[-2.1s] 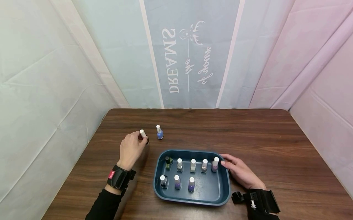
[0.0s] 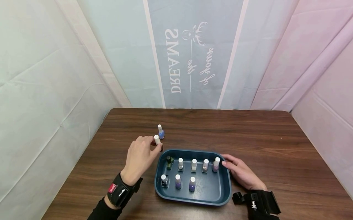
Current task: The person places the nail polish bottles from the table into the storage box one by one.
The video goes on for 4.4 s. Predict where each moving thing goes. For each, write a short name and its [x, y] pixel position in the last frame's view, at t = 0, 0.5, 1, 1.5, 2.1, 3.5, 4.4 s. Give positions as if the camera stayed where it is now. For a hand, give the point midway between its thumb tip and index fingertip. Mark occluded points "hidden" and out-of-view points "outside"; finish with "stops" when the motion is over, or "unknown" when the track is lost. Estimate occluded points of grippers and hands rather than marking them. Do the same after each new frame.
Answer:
dark nail polish bottle with white cap: [158, 142] [163, 145] [171, 150] [176, 154] [183, 158] [202, 169] [209, 176]
left hand: [160, 146] [166, 150] [173, 155] [178, 159] [186, 163] [206, 174] [211, 181]

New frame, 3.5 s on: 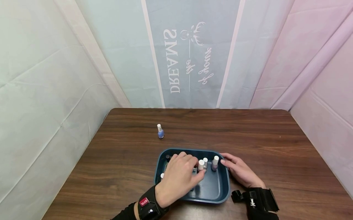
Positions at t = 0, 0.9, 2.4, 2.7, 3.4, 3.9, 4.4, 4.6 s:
dark nail polish bottle with white cap: [201, 167] [207, 174] [206, 182] stops
left hand: [205, 173] [210, 179] [209, 187] [209, 187] [210, 186] [209, 188] [207, 189] [206, 187]

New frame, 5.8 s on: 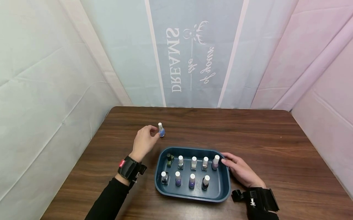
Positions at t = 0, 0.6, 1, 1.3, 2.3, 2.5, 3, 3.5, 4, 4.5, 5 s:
light blue nail polish bottle with white cap: [162, 130] [161, 130] [162, 130] [162, 130] [161, 131] [161, 131] [162, 131] [165, 133] [172, 138] [184, 143] [195, 149]
left hand: [160, 133] [161, 129] [162, 130] [163, 130] [162, 131] [162, 132] [163, 133] [165, 135] [172, 141] [183, 146] [196, 152]

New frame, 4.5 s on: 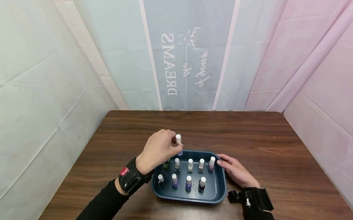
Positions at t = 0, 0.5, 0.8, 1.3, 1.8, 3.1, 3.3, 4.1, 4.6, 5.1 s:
light blue nail polish bottle with white cap: [179, 144] [189, 150] [197, 154] [202, 161] [208, 165] [217, 174] [217, 175] [218, 177] stops
left hand: [178, 147] [191, 153] [198, 158] [204, 164] [211, 170] [220, 178] [220, 180] stops

